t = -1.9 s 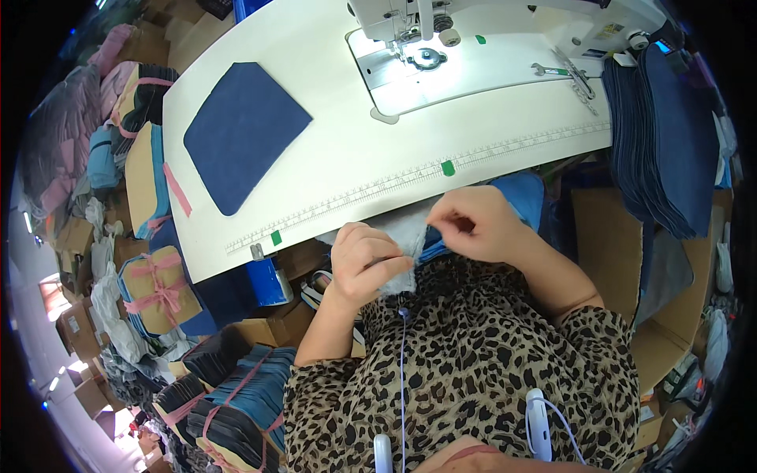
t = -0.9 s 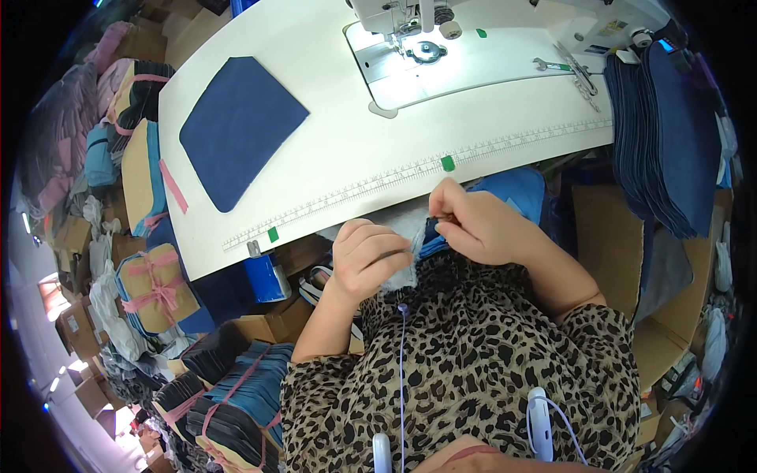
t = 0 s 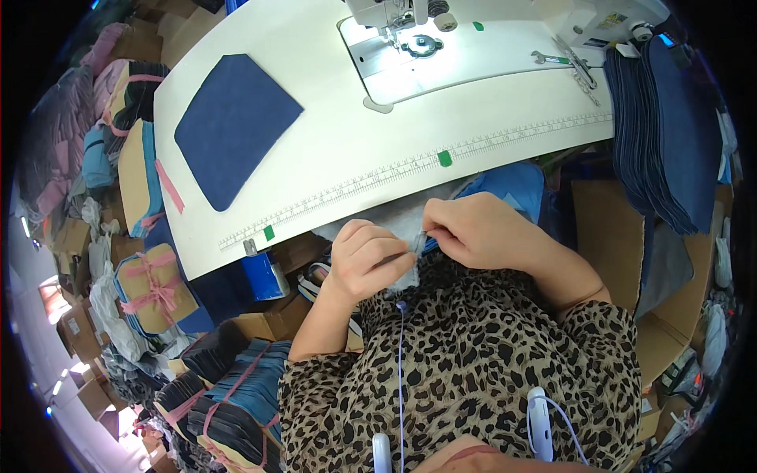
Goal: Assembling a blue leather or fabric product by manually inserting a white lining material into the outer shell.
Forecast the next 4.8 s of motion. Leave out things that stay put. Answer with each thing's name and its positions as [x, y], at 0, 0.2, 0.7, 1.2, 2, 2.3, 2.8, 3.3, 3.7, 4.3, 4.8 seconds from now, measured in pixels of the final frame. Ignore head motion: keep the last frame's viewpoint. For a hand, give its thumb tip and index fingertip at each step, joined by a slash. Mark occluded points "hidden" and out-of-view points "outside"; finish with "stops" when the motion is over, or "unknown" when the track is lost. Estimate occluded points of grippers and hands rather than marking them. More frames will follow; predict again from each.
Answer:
blue fabric shell with white-gray lining: [416, 225] [420, 226] [409, 222] [427, 225] [416, 228] [419, 232] [430, 241] [435, 234] [439, 215] [449, 225] [455, 223]
right hand: [436, 233]/[435, 223] [439, 220]/[437, 208] [427, 246]/[421, 240] [432, 210]/[431, 207] [423, 226]/[429, 225] [425, 208]/[430, 213] [460, 246]/[457, 246] [463, 240]/[462, 230] [457, 250]/[462, 254] [551, 200]/[551, 205] [551, 235]/[555, 226]

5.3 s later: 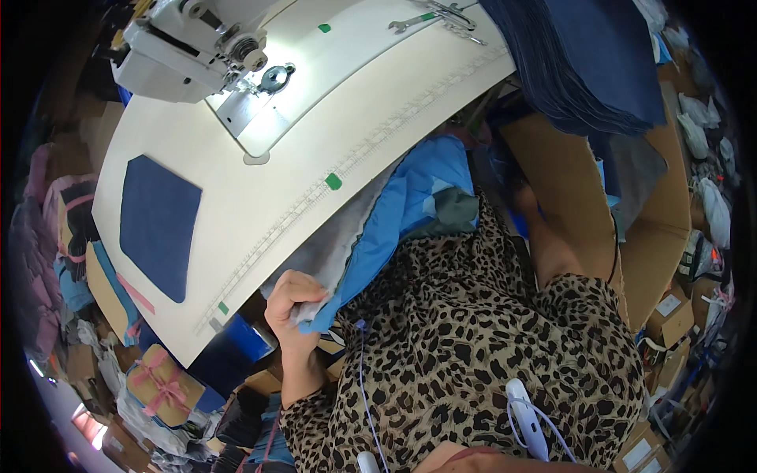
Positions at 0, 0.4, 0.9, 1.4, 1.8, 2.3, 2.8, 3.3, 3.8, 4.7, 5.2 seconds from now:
blue fabric shell with white-gray lining: [378, 231] [371, 233] [360, 262] [345, 260] [347, 257] [350, 256] [349, 258] [345, 261] [350, 254] [351, 239] [326, 255]
left hand: [335, 295]/[322, 294] [320, 271]/[302, 269] [283, 273]/[275, 268] [287, 260]/[282, 251] [302, 255]/[295, 247] [304, 255]/[297, 252] [299, 254]/[295, 253] [307, 257]/[298, 251] [299, 253]/[293, 247] [293, 256]/[282, 258] [241, 289]/[236, 296]
right hand: [510, 184]/[513, 180] [467, 172]/[464, 166] [394, 230]/[399, 224] [378, 250]/[363, 237] [366, 251]/[363, 235] [369, 237]/[368, 227] [366, 240]/[350, 225] [357, 248]/[345, 233] [368, 225]/[362, 228] [401, 208]/[402, 204] [412, 200]/[409, 199]

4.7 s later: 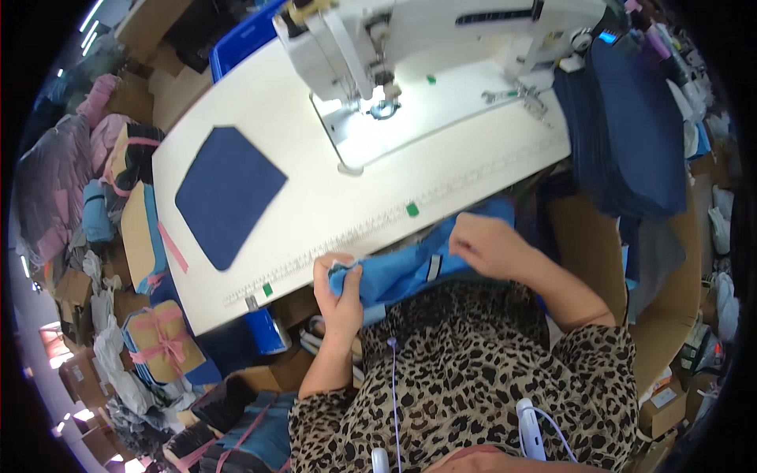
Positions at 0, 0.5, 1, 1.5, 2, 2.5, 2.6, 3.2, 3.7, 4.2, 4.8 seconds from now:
blue fabric shell with white-gray lining: [408, 266] [384, 273] [395, 283] [402, 274] [409, 275] [402, 276] [405, 277] [409, 274] [378, 290] [393, 279] [393, 289]
left hand: [353, 266]/[344, 265] [295, 280]/[289, 285] [333, 294]/[326, 295] [396, 285]/[383, 259] [390, 287]/[388, 290] [391, 288]/[393, 286] [388, 287]/[392, 282] [389, 290]/[388, 288] [336, 276]/[339, 269] [345, 282]/[348, 274] [354, 292]/[352, 278]
right hand: [455, 252]/[457, 249] [466, 247]/[463, 246] [419, 273]/[423, 255] [417, 262]/[423, 260] [428, 274]/[432, 266] [415, 285]/[413, 277] [421, 289]/[420, 278] [429, 273]/[432, 265] [369, 244]/[366, 235] [395, 239]/[400, 221] [423, 252]/[424, 239]

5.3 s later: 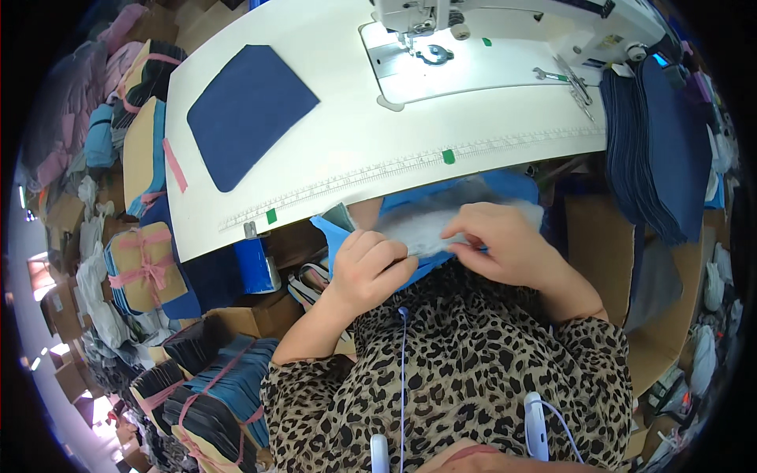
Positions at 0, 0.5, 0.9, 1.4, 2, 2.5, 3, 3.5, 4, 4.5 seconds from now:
left hand: [405, 270]/[410, 260] [404, 276]/[415, 268] [403, 276]/[411, 276] [399, 281]/[410, 277] [401, 284]/[408, 278] [401, 287]/[409, 280] [403, 283]/[414, 278] stops
right hand: [457, 248]/[452, 231] [455, 247]/[445, 242] [452, 260]/[439, 259] [454, 264]/[440, 261] [458, 259]/[446, 258] [456, 267]/[442, 267] [455, 266]/[443, 264] [453, 265]/[443, 263] [459, 268]/[447, 269] [457, 262]/[446, 261]

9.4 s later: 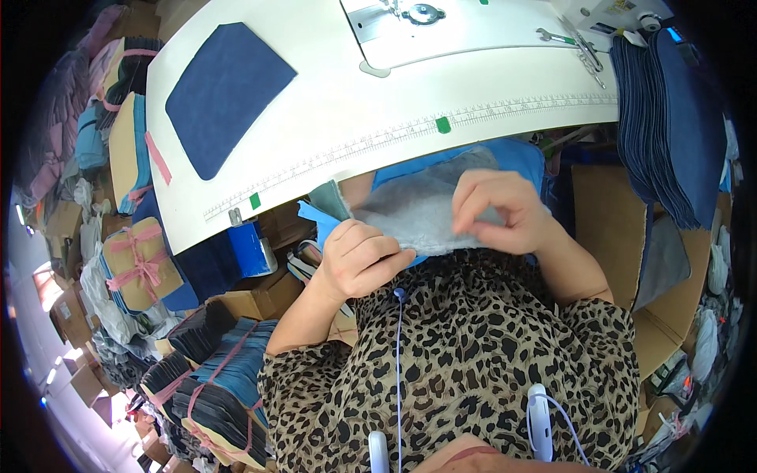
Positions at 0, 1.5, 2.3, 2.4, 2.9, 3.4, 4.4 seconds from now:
blue fabric shell with white-gray lining: [426, 203] [434, 203] [434, 203] [430, 203] [432, 210] [434, 204] [440, 214]
left hand: [397, 261]/[408, 251] [410, 252]/[417, 251] [403, 258]/[414, 251] [406, 260]/[417, 251] [379, 246]/[378, 246] [398, 197]/[397, 192] [412, 198]/[408, 194]
right hand: [463, 240]/[458, 241] [469, 228]/[450, 215] [471, 244]/[475, 241] [461, 243]/[467, 240] [477, 219]/[477, 217] [477, 217]/[488, 195] [484, 192]/[493, 184]

